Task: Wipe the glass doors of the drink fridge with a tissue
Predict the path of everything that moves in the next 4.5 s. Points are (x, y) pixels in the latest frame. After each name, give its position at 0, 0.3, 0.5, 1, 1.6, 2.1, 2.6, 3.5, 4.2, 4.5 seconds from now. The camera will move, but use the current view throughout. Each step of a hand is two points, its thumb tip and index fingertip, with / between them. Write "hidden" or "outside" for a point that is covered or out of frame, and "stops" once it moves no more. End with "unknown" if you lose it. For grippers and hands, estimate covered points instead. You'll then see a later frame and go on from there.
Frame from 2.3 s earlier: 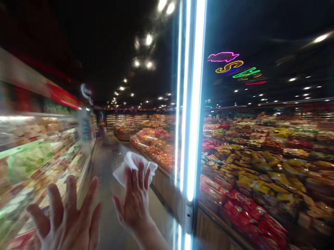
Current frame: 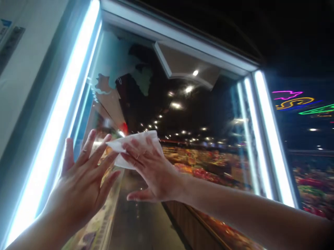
white tissue: (136, 149) (157, 100) (176, 91) (206, 98) (248, 100) (239, 139) (231, 166) (217, 166) (213, 221) (198, 168)
left hand: (116, 174)/(123, 148) (129, 156)/(131, 131) (132, 156)/(138, 129) (196, 148)/(199, 123) (232, 136)/(228, 120) (246, 160)/(253, 145) (236, 188)/(251, 176) (220, 185)/(231, 168) (220, 245)/(231, 224) (198, 186)/(211, 168)
right hand: (132, 186)/(126, 140) (142, 126)/(148, 95) (158, 113)/(163, 91) (194, 112)/(195, 93) (231, 115)/(230, 99) (239, 173)/(224, 164) (238, 169)/(257, 145) (230, 203)/(230, 178) (231, 201)/(236, 179) (222, 207)/(231, 186)

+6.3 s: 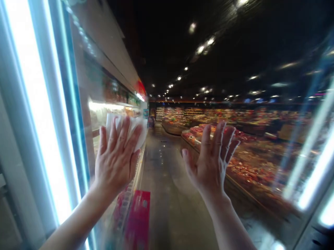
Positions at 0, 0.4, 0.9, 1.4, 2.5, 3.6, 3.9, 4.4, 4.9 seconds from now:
white tissue: (125, 133) (108, 122) (152, 141) (247, 137) (278, 169) (179, 178) (173, 225) (132, 220) (107, 217)
left hand: (137, 151)/(140, 126) (122, 139)/(117, 111) (160, 161)/(165, 137) (245, 165)/(271, 145) (277, 190)/(301, 178) (181, 200)/(194, 185) (162, 231)/(178, 222) (131, 228)/(141, 216) (115, 222)/(115, 210)
right hand: (183, 148)/(210, 125) (173, 153)/(196, 129) (208, 163)/(234, 144) (283, 167)/(313, 148) (305, 180)/(300, 160) (228, 191)/(237, 172) (202, 194)/(211, 177) (176, 197)/(182, 182) (175, 197)/(181, 182)

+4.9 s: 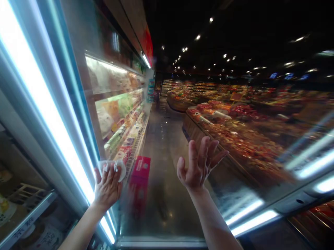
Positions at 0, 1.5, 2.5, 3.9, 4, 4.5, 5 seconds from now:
white tissue: (112, 170) (235, 168) (315, 175) (164, 208) (162, 209) (142, 209) (141, 214)
left hand: (120, 175)/(119, 164) (224, 188)/(238, 173) (180, 184)/(201, 175) (146, 215)/(141, 216) (146, 215)/(141, 216) (139, 219)/(132, 222) (140, 225)/(134, 224)
right hand: (181, 157)/(192, 143) (221, 209)/(233, 171) (287, 184)/(308, 172) (157, 220)/(156, 208) (155, 220)/(155, 208) (145, 219)/(139, 210) (147, 227)/(138, 218)

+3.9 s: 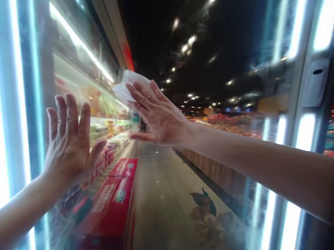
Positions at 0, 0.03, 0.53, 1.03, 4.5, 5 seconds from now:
white tissue: (134, 88) (131, 92) (93, 113) (97, 163) (193, 210) (155, 233)
left hand: (104, 140)/(85, 104) (104, 140)/(85, 104) (83, 139)/(53, 100) (87, 169)/(63, 133) outside/(135, 246) outside/(104, 239)
right hand: (128, 157)/(122, 112) (125, 154)/(119, 107) (102, 162)/(85, 113) (109, 204)/(86, 166) (164, 247)/(182, 218) outside/(142, 232)

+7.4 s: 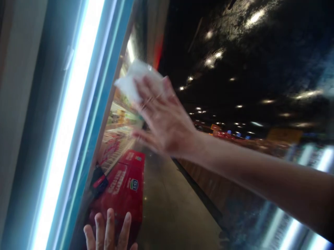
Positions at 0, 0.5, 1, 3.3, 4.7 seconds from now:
white tissue: (139, 83) (159, 158) (176, 209) (249, 249) (124, 229)
right hand: (124, 147)/(123, 111) (164, 198)/(158, 158) (178, 240)/(180, 198) outside outside/(122, 232)

